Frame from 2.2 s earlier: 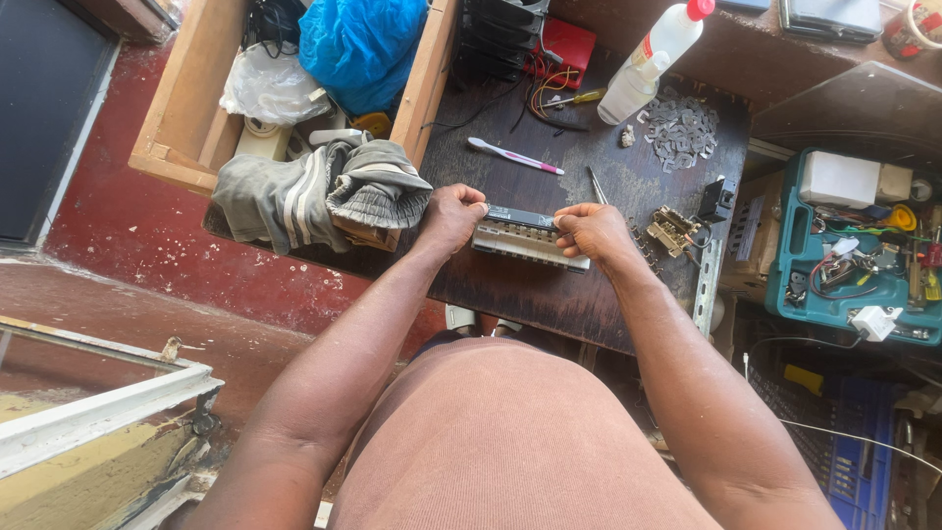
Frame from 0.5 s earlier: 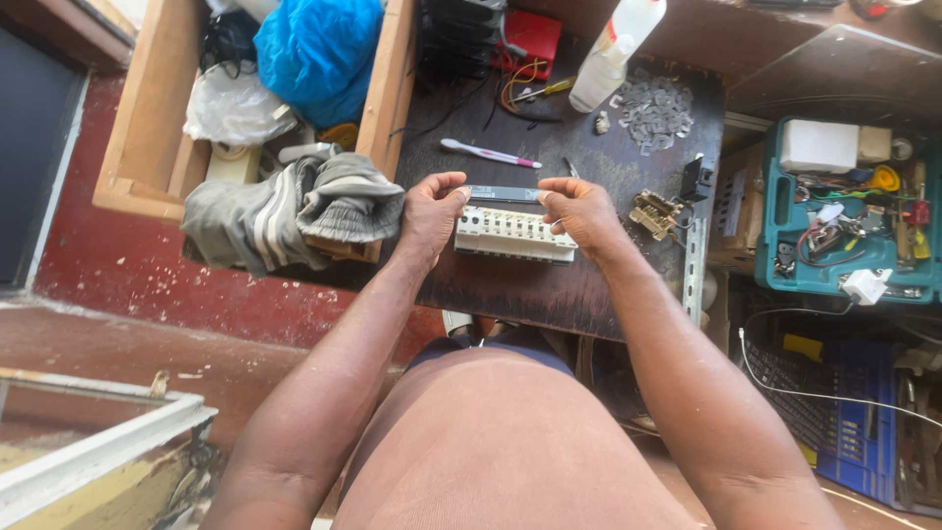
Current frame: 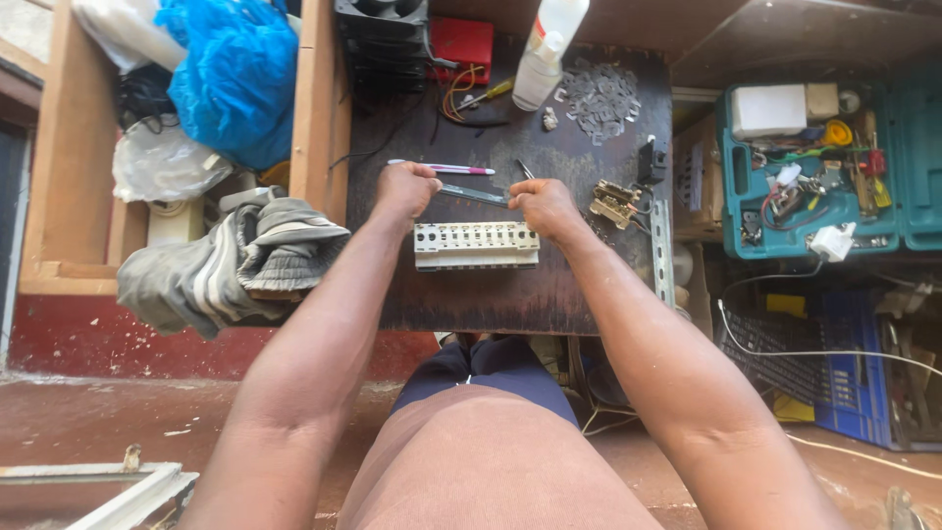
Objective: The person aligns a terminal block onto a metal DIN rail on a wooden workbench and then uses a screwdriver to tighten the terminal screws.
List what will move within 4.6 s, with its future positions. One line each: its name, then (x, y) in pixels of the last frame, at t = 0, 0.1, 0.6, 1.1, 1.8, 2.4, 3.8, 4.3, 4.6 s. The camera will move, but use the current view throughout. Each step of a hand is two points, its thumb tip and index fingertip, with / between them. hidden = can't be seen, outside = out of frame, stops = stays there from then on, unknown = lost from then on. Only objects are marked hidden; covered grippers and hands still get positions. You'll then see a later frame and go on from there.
dark grey comb busbar strip: (469, 193) (468, 194) (456, 207) (452, 194) stops
clear-handled screwdriver: hidden hidden (559, 223) (561, 232) (561, 236) (547, 256) (460, 301) stops
left hand: (441, 185)/(435, 178) (441, 185)/(435, 176) (428, 207)/(425, 192) (428, 203)/(433, 198) (447, 249)/(434, 199) (441, 269)/(437, 197) (446, 245)/(444, 210) stops
right hand: (520, 200)/(512, 193) (521, 200)/(512, 193) (586, 247)/(588, 238) (562, 250)/(573, 239) (557, 257)/(572, 241) (538, 280)/(545, 274) (464, 313)/(455, 312) (475, 306)/(457, 310) (462, 305)/(462, 308)

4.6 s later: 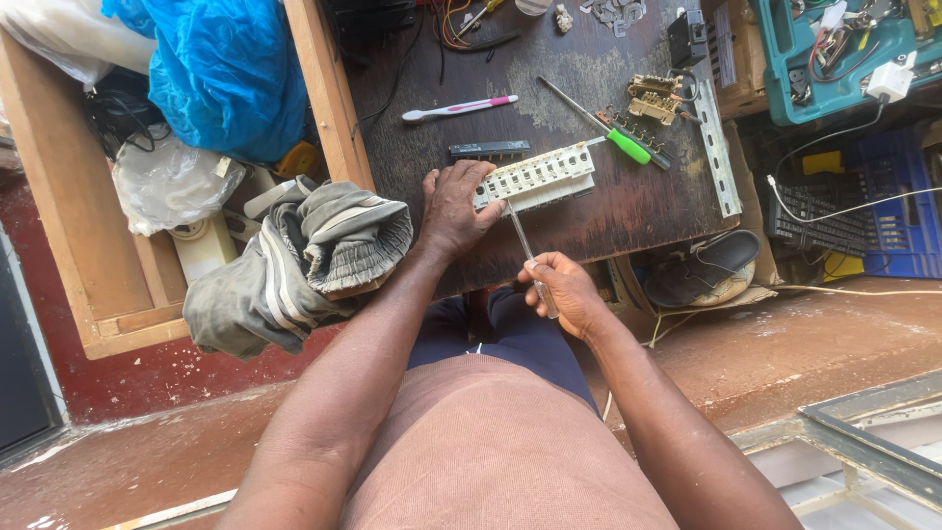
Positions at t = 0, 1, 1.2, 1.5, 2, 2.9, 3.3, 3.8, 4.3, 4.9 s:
right hand: (533, 263)/(532, 266) (524, 266)/(527, 264) (537, 252)/(524, 258) (525, 267)/(525, 262) (534, 247)/(518, 254) (552, 247)/(535, 244) (551, 245)/(534, 242) (529, 239)/(533, 248) (530, 233)/(534, 240) (538, 217)/(529, 224)

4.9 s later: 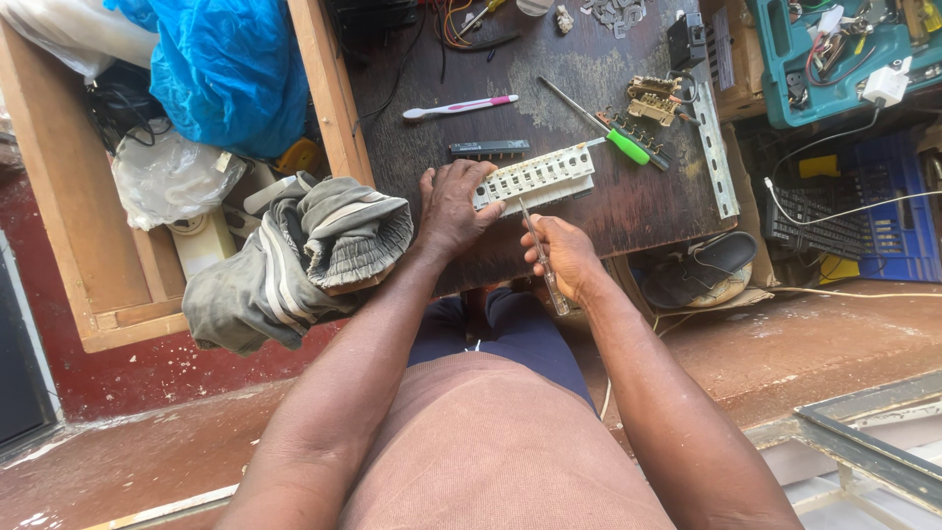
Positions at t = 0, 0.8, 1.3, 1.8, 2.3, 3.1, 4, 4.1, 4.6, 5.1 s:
clear-handled screwdriver: (542, 256) (554, 250) (552, 249) (552, 252) (558, 254) stops
left hand: (501, 208)/(494, 169) (499, 207)/(491, 169) (500, 212)/(505, 162) (503, 203)/(511, 163) (497, 206)/(509, 168) (513, 203)/(514, 167) (516, 203)/(523, 164) stops
right hand: (536, 220)/(527, 226) (540, 218)/(536, 222) (540, 217)/(534, 220) (530, 222)/(538, 221) (540, 221)/(540, 221) (549, 213)/(542, 216) (539, 213)/(545, 215) (538, 213)/(545, 213) (545, 208)/(538, 215) (544, 209)/(543, 205)

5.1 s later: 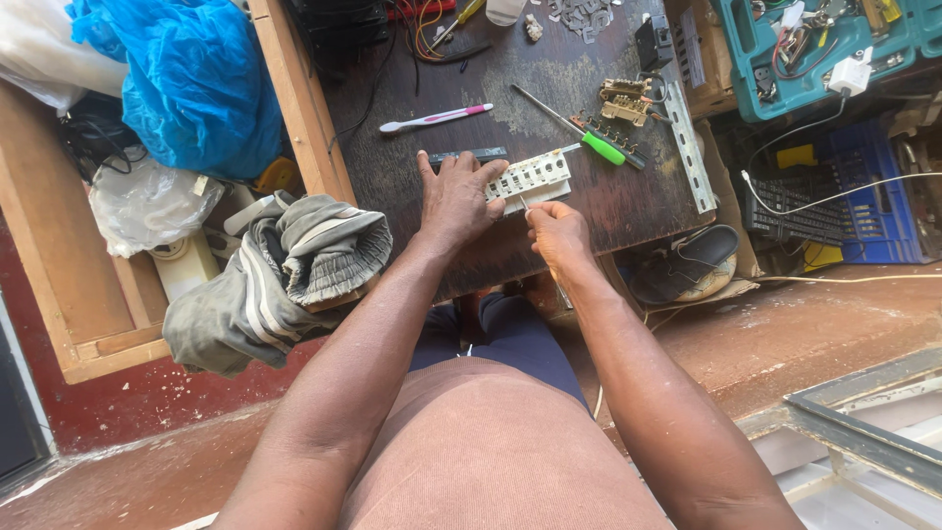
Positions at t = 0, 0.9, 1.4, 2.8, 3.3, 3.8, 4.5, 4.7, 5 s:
right hand: (528, 212)/(528, 208) (518, 210)/(528, 214) (525, 215)/(537, 209) (521, 212)/(529, 220) (541, 205)/(526, 207) (540, 233)/(523, 225) (538, 235)/(524, 231) (533, 233)/(522, 228) (525, 233)/(527, 230)

